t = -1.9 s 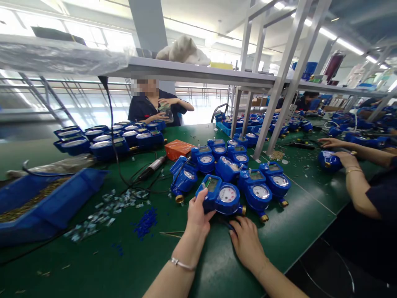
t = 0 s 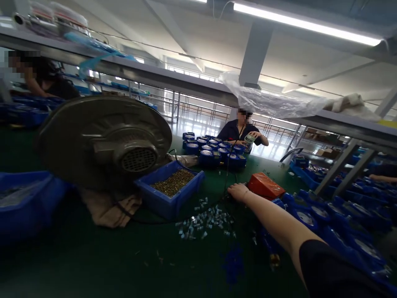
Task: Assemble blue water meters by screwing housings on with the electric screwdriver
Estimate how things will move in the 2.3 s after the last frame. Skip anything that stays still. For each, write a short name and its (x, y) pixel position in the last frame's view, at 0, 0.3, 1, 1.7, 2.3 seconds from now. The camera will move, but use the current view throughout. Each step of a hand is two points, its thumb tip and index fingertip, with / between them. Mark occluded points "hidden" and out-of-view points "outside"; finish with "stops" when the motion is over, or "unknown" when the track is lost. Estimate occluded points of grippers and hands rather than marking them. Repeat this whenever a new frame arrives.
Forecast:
black and silver electric screwdriver: (232, 192) (242, 177) outside outside outside
right hand: (229, 198)/(229, 192) (238, 182)/(239, 176) outside unknown

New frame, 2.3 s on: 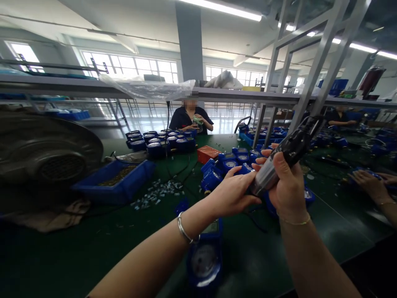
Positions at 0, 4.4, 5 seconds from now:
blue water meter: (205, 248) (199, 261) (206, 261)
black and silver electric screwdriver: (282, 159) (149, 235) (166, 238)
left hand: (260, 204)/(260, 184) (204, 287)/(194, 254) (219, 292)/(208, 256)
right hand: (277, 155)/(274, 148) (164, 248)/(170, 224) (172, 249)/(180, 215)

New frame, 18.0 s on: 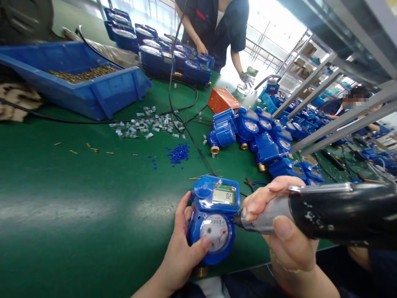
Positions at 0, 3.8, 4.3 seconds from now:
left hand: (208, 233)/(189, 194) (156, 193)/(156, 180) (188, 250)/(188, 204)

